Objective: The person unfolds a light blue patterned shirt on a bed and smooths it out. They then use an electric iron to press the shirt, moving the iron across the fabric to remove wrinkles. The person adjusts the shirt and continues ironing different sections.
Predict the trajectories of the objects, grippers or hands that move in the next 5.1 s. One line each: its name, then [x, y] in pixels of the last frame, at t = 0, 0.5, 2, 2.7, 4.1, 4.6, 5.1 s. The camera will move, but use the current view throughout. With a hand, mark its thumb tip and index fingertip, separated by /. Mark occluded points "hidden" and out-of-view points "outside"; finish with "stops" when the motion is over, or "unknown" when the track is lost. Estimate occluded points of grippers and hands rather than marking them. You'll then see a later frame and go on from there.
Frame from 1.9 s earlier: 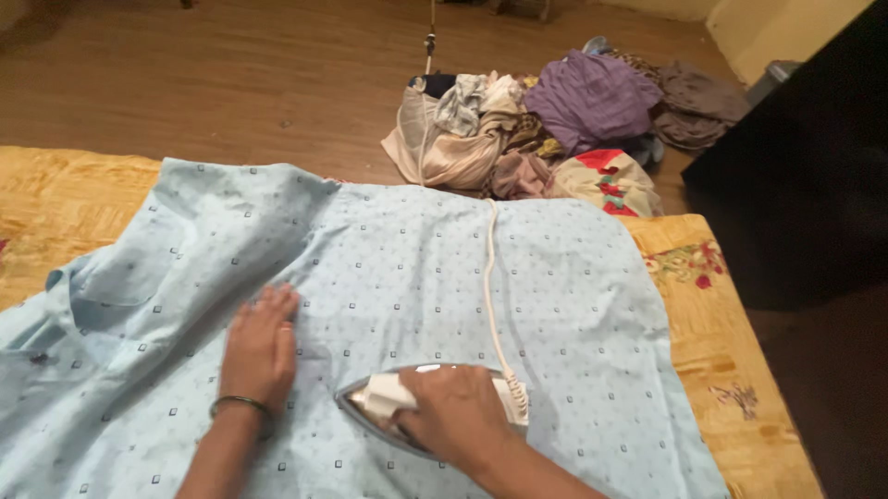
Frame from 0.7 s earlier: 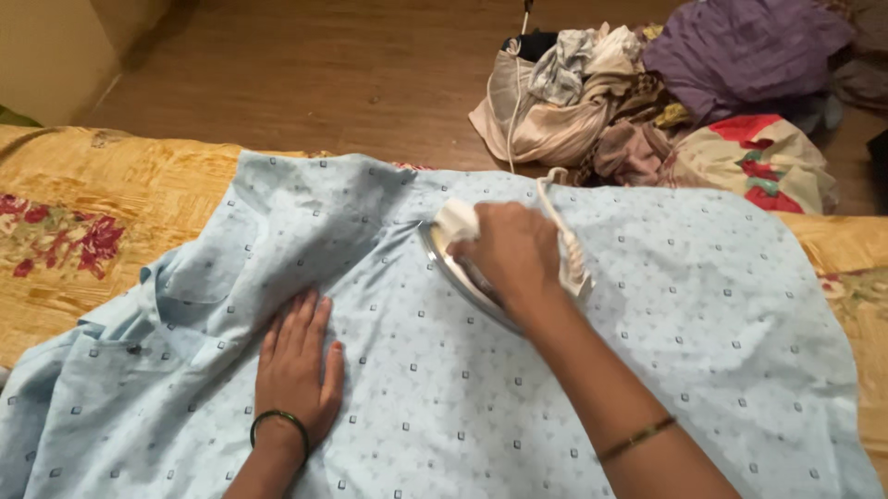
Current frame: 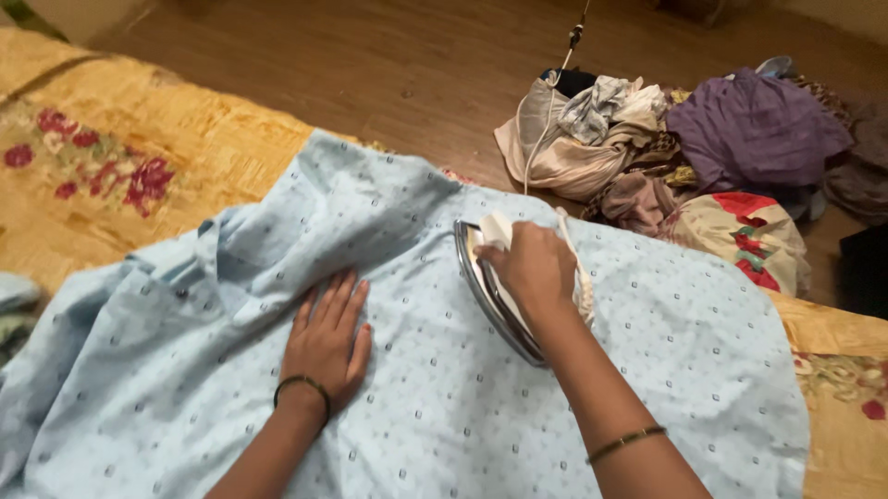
white electric iron: [522, 288] [494, 429] [369, 371] [322, 379] outside [222, 397] outside
light blue patterned shirt: [423, 353] [423, 353] [423, 353] [423, 353] [428, 333] stops
left hand: [364, 329]/[361, 281] [310, 381]/[321, 329] [198, 381]/[166, 325] [185, 379]/[188, 325] [57, 360]/[53, 341] [20, 364]/[26, 330] [33, 359]/[24, 326]
right hand: [478, 249]/[513, 246] [452, 422]/[484, 393] [320, 355]/[358, 340] [266, 363]/[311, 332] outside [158, 385]/[212, 349] outside

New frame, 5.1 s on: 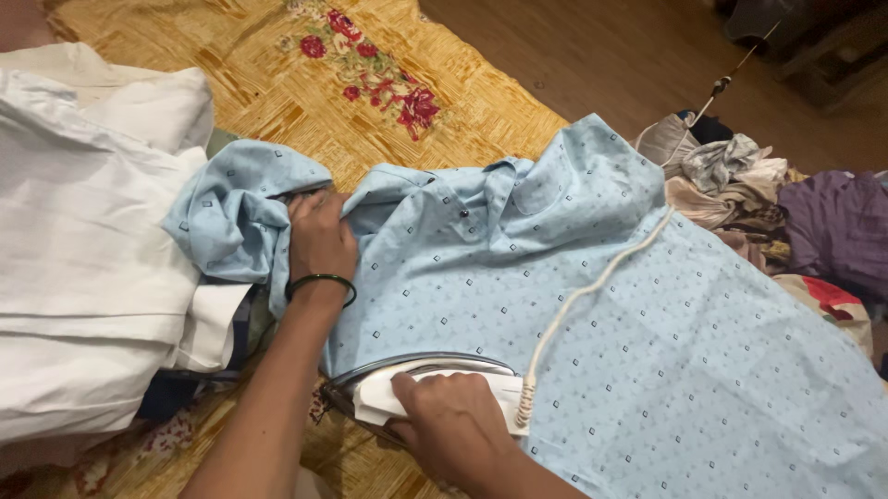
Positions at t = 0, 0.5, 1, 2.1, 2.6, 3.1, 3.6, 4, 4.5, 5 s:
white electric iron: [427, 396] [482, 289] [474, 459] [555, 497] outside outside outside [758, 450] [819, 385] [648, 335]
light blue patterned shirt: [572, 313] [572, 315] [550, 321] [550, 321] [550, 321] [550, 321] [550, 321] [550, 321] [550, 321] [552, 302]
left hand: [341, 220]/[347, 193] [342, 219]/[348, 193] [416, 235]/[390, 182] [494, 347]/[498, 296] [608, 403]/[619, 342] [711, 457]/[721, 400] [685, 403]/[696, 347] [629, 318]/[637, 275] [603, 287]/[611, 238] [544, 139]/[515, 107]
right hand: [393, 429]/[412, 400] [441, 271]/[478, 259] outside/[461, 462] outside/[529, 467] [808, 472]/[838, 490] outside [864, 442]/outside [736, 409]/[748, 410] [798, 334]/[831, 349] [626, 311]/[642, 307]

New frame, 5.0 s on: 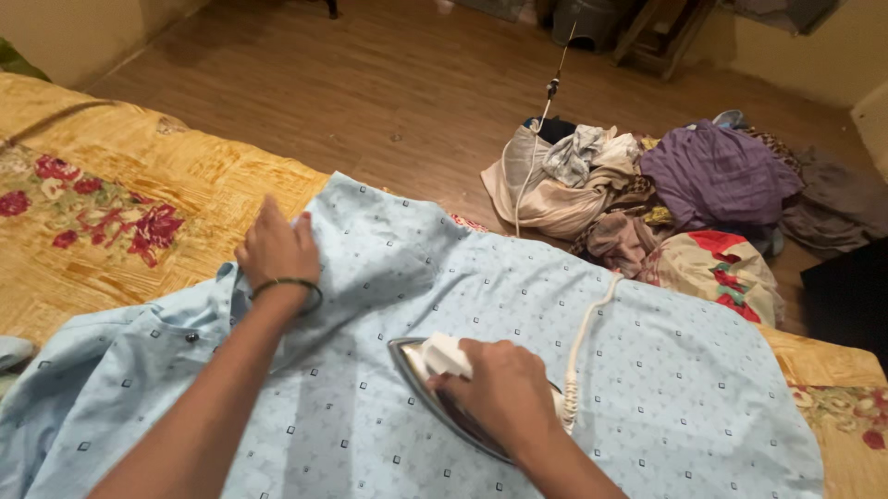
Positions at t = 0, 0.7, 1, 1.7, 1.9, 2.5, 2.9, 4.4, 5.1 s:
white electric iron: [475, 394] [509, 407] [507, 422] [501, 420] [504, 425] [565, 292] [450, 388] [381, 270] [335, 366]
light blue patterned shirt: [409, 374] [409, 388] [407, 391] [396, 377] [386, 365] stops
left hand: [309, 218]/[268, 197] [348, 293]/[353, 294] [352, 324]/[343, 248] [257, 196]/[171, 136] [342, 262]/[343, 213] [294, 285]/[283, 239] [267, 304]/[263, 255] [232, 326]/[211, 260] [215, 325]/[188, 264]
right hand: [439, 378]/[464, 361] [470, 385]/[499, 373] [462, 400]/[498, 383] [457, 399]/[492, 386] [458, 406]/[488, 393] [527, 263]/[560, 254] [414, 379]/[438, 358] [338, 261]/[364, 240] [282, 359]/[321, 338]

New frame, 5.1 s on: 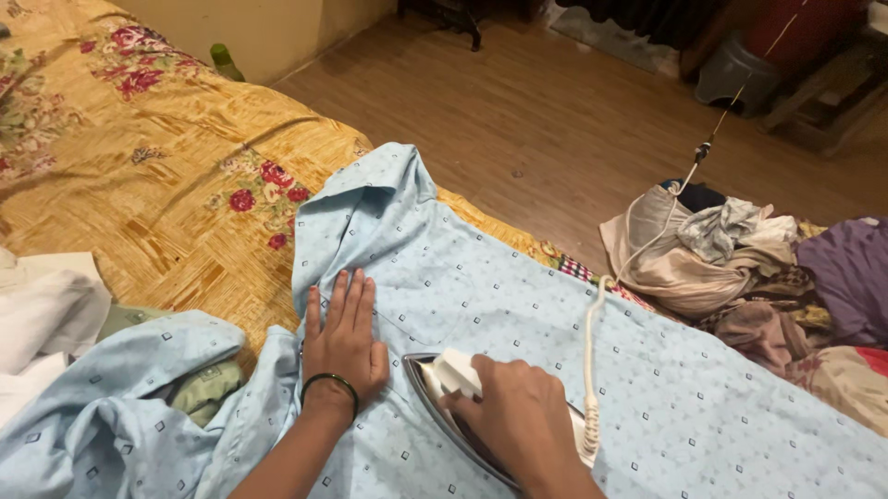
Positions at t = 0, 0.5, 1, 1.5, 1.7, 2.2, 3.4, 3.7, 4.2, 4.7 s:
white electric iron: [494, 419] [472, 275] [480, 415] [441, 315] [454, 358] [678, 409] [559, 327] outside [806, 471] [700, 449]
left hand: [373, 342]/[364, 279] [371, 344]/[363, 279] [359, 341]/[350, 274] [362, 339]/[349, 270] [366, 329]/[346, 271] [375, 320]/[368, 281] [372, 321]/[370, 285] [382, 322]/[371, 287] [625, 434]/[615, 365] [618, 432]/[605, 357]
right hand: [446, 399]/[479, 383] [429, 250]/[461, 237] [428, 398]/[466, 385] [395, 294]/[428, 287] [411, 338]/[441, 324] [627, 369]/[667, 364] [514, 299]/[556, 288] outside/[510, 492] [756, 415]/[812, 428] [656, 410]/[686, 407]

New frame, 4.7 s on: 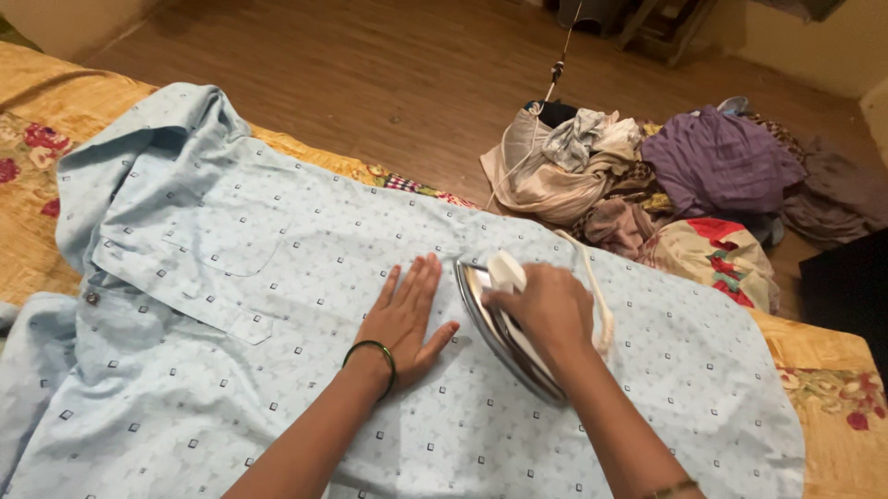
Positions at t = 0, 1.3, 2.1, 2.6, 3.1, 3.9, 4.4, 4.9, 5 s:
white electric iron: [527, 324] [774, 407] [765, 445] outside outside outside outside outside outside
light blue patterned shirt: [354, 340] [354, 340] [354, 340] [354, 340] [354, 340] [354, 340] [354, 314] [310, 310] [307, 310]
left hand: [456, 327]/[436, 263] [564, 391]/[539, 319] [542, 417]/[523, 332] [478, 438]/[444, 352] outside/[503, 477] outside [505, 452]/[533, 415] [518, 388]/[506, 364] [546, 426]/[539, 404]
right hand: [486, 300]/[517, 292] [723, 350]/[778, 362] [712, 385]/[756, 398] [494, 484]/[528, 470] outside outside outside outside outside

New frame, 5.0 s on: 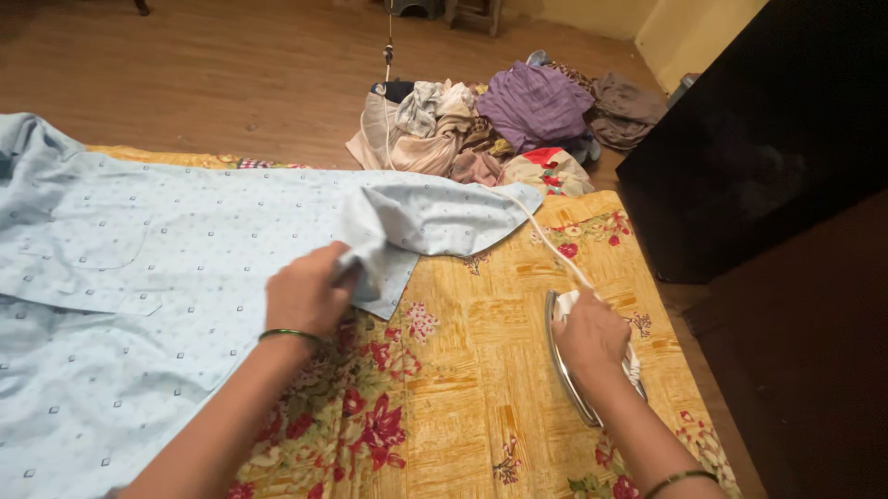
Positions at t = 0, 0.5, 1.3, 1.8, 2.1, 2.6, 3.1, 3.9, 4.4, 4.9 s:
white electric iron: [588, 358] [571, 349] stops
light blue patterned shirt: [180, 284] [195, 265] [274, 159] [284, 201] [281, 212] [275, 223] [290, 223] [293, 229] [301, 217] [288, 213]
left hand: [354, 268]/[349, 258] [309, 279]/[320, 259] outside [230, 343]/[185, 253] [177, 380]/[140, 340] [283, 296]/[282, 325] [305, 362]/[292, 380] [199, 275]/[211, 279] [188, 280]/[191, 286] [237, 259]/[250, 274]
right hand: [550, 323]/[586, 300] [453, 213]/[442, 199] [533, 18]/[519, 33] [475, 277]/[485, 259] [436, 290]/[458, 262] [299, 324]/[319, 330] [322, 327]/[324, 326] [461, 302]/[466, 295] [404, 319]/[397, 308] [242, 287]/[261, 256]

